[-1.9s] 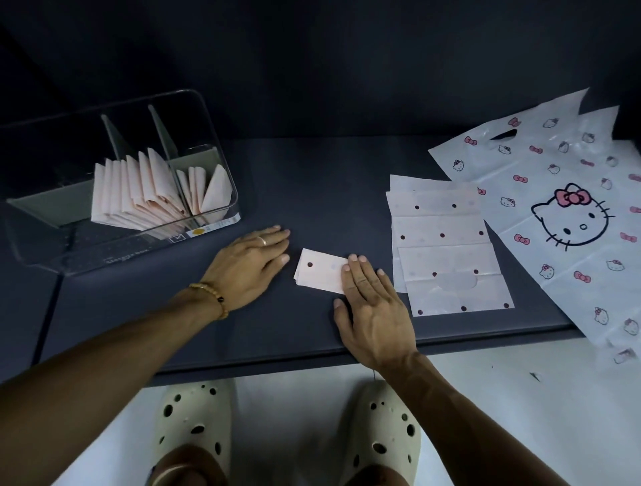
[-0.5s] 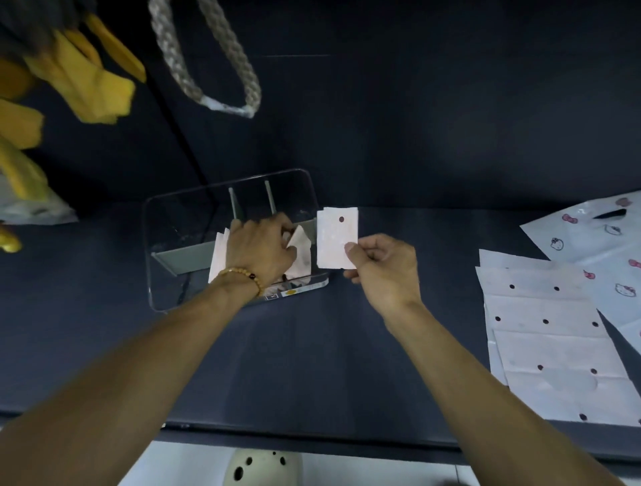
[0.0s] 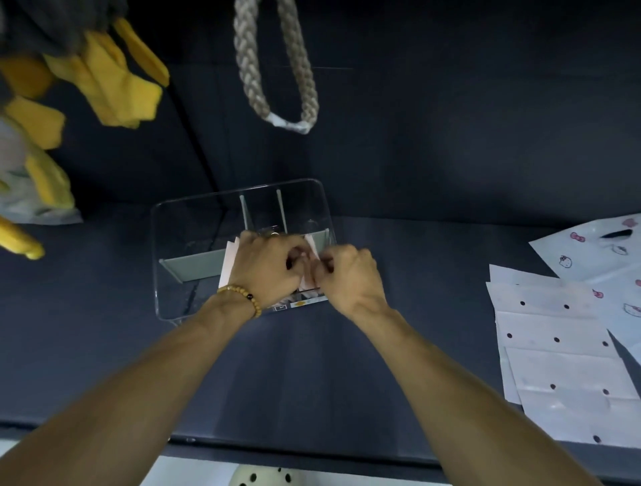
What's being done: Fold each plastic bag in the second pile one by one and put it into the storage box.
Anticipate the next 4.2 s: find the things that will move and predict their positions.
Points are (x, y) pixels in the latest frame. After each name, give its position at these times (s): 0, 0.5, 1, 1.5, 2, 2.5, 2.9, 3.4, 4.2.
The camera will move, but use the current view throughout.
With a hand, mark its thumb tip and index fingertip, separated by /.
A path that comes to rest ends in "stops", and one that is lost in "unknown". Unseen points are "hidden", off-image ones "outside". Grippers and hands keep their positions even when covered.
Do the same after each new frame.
small pink polka-dot plastic bag: (561, 356) (561, 356) (561, 356) (553, 358) (418, 335) (398, 356) (397, 351) (402, 351) (406, 348)
left hand: (301, 255)/(309, 251) (311, 268)/(315, 261) (420, 296)/(439, 293) (537, 400)/(545, 389) (387, 357)/(393, 356) (365, 351)/(362, 379) (361, 334)/(344, 354) (365, 337)/(359, 325) (376, 369)/(373, 348)
right hand: (316, 256)/(323, 270) (322, 267)/(318, 273) (558, 337)/(552, 328) (604, 421)/(593, 428) (429, 424)/(428, 364) (429, 386)/(431, 374) (436, 349)/(456, 371) (432, 347)/(450, 369) (442, 357)/(453, 342)

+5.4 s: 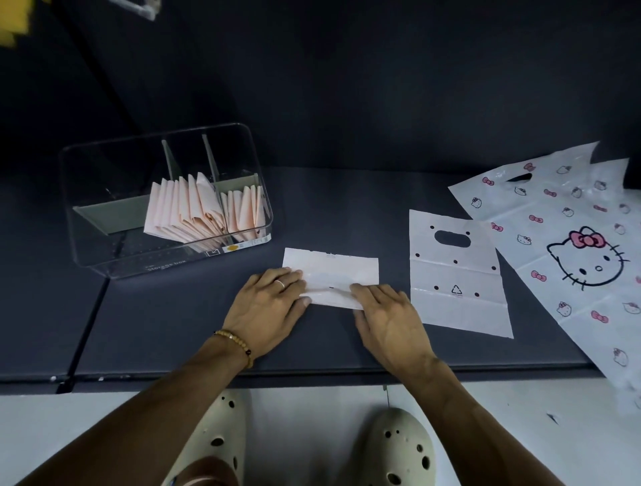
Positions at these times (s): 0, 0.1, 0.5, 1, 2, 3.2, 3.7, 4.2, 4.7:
small pink polka-dot plastic bag: (330, 279) (331, 274) (326, 288) (328, 289) (338, 288) (333, 287) (336, 290) (351, 290) (358, 292)
left hand: (307, 300)/(300, 288) (307, 303)/(301, 285) (291, 277)/(272, 296) (285, 286)/(294, 267) (296, 299)/(302, 280) (324, 295)/(311, 313) (330, 279)/(316, 282) (334, 294)/(334, 285) (359, 293)/(376, 267)
right hand: (360, 315)/(357, 296) (368, 302)/(361, 295) (363, 274)/(367, 279) (361, 269)/(371, 274) (367, 308)/(385, 275) (336, 298)/(341, 306) (348, 279)/(346, 294) (372, 287)/(371, 277) (353, 321)/(369, 286)

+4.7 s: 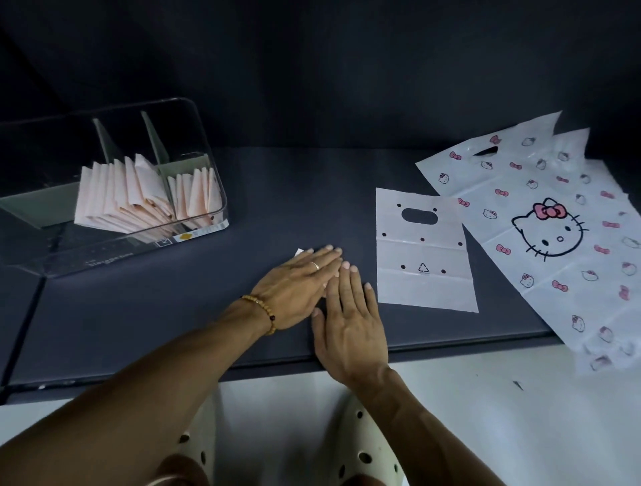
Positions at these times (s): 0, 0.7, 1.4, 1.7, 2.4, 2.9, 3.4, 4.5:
small pink polka-dot plastic bag: (322, 276) (322, 276) (260, 206) (254, 192) (186, 196) hidden hidden hidden
small pink polka-dot plastic bag: (424, 250) (424, 250) (424, 250) (424, 250) (424, 250) (424, 250) (422, 252) (335, 270)
left hand: (325, 277)/(342, 249) (317, 260)/(320, 249) (202, 174)/(207, 171) (195, 201)/(216, 200) (170, 201)/(187, 182) (220, 186)/(228, 174) (390, 284)/(395, 255) (293, 265)/(272, 281)
right hand: (318, 306)/(334, 269) (316, 307)/(336, 270) (283, 211)/(276, 217) (271, 199)/(267, 204) (195, 187)/(197, 196) (305, 188)/(294, 194) (427, 310)/(438, 293) (367, 278)/(373, 293)

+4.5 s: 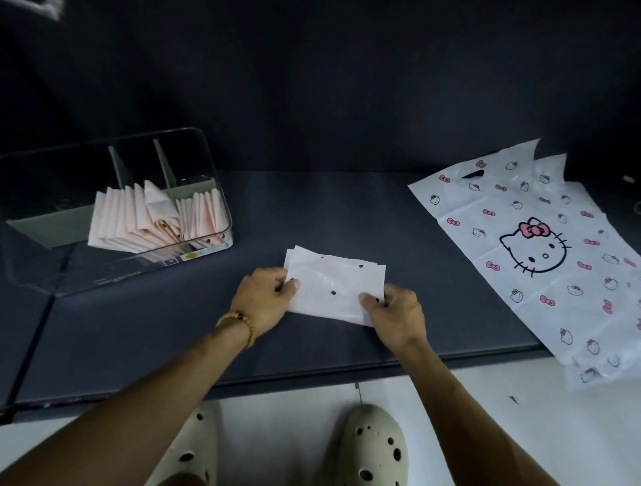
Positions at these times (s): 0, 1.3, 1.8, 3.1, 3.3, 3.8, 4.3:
left hand: (294, 282)/(274, 298) (300, 305)/(306, 285) (302, 302)/(305, 290) (286, 280)/(279, 291) (289, 279)/(276, 286) (292, 302)/(293, 291) (292, 300)/(295, 289)
right hand: (365, 295)/(370, 309) (325, 308)/(323, 278) (338, 319)/(338, 296) (356, 284)/(359, 288) (356, 278)/(362, 285) (360, 282)/(374, 273) (341, 315)/(350, 276)

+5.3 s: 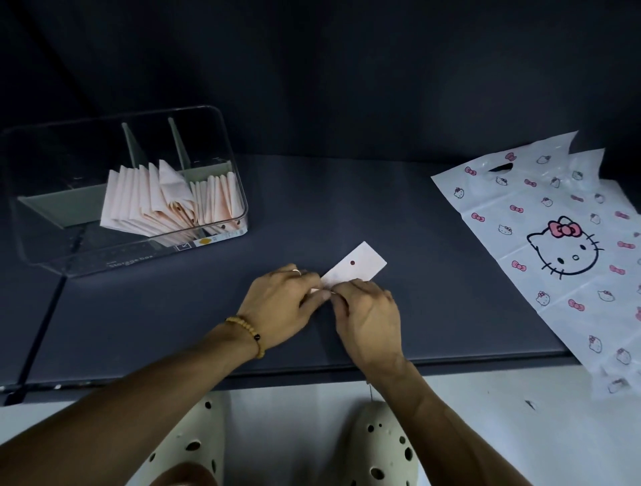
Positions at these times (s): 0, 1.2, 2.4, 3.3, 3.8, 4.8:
small pink polka-dot plastic bag: (349, 271) (346, 283) (349, 286) (286, 224) (231, 180) hidden
left hand: (327, 295)/(321, 292) (337, 284)/(335, 278) (339, 264)/(343, 254) (223, 201)/(237, 191) (209, 204)/(225, 201) (249, 185)/(257, 178)
right hand: (337, 294)/(335, 298) (366, 289)/(364, 280) (351, 321)/(365, 287) (300, 212)/(296, 215) (244, 176)/(245, 181) (342, 177)/(333, 185)

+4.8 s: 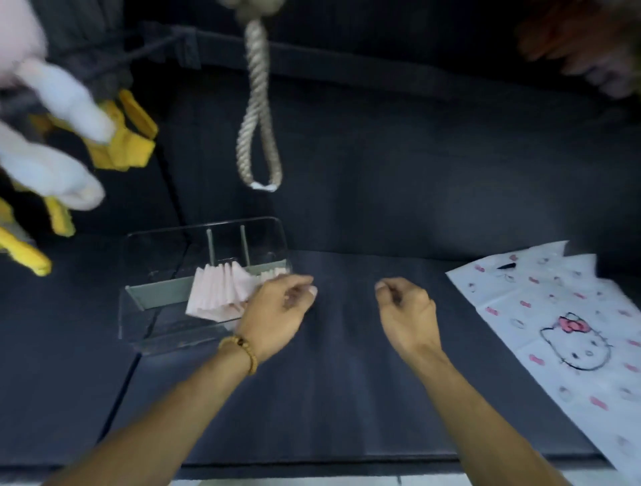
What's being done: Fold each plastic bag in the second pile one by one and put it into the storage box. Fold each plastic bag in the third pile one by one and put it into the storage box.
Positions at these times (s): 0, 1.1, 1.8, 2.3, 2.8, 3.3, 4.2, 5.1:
white Hello Kitty plastic bag: (575, 344) (624, 362) (432, 375) (403, 348) (397, 340) (399, 333) (402, 328) (396, 327)
left hand: (312, 287)/(316, 280) (577, 396)/(571, 396) (352, 378)/(350, 395) (327, 327)/(331, 353) (316, 330)/(305, 335) (348, 345)/(345, 330) (367, 364)/(360, 335) (368, 368)/(355, 354)
right hand: (382, 282)/(373, 286) (619, 412)/(612, 422) (499, 412)/(511, 428) (461, 359)/(473, 375) (456, 347)/(470, 364) (457, 347)/(460, 349) (439, 303)/(439, 304) (441, 311)/(444, 311)

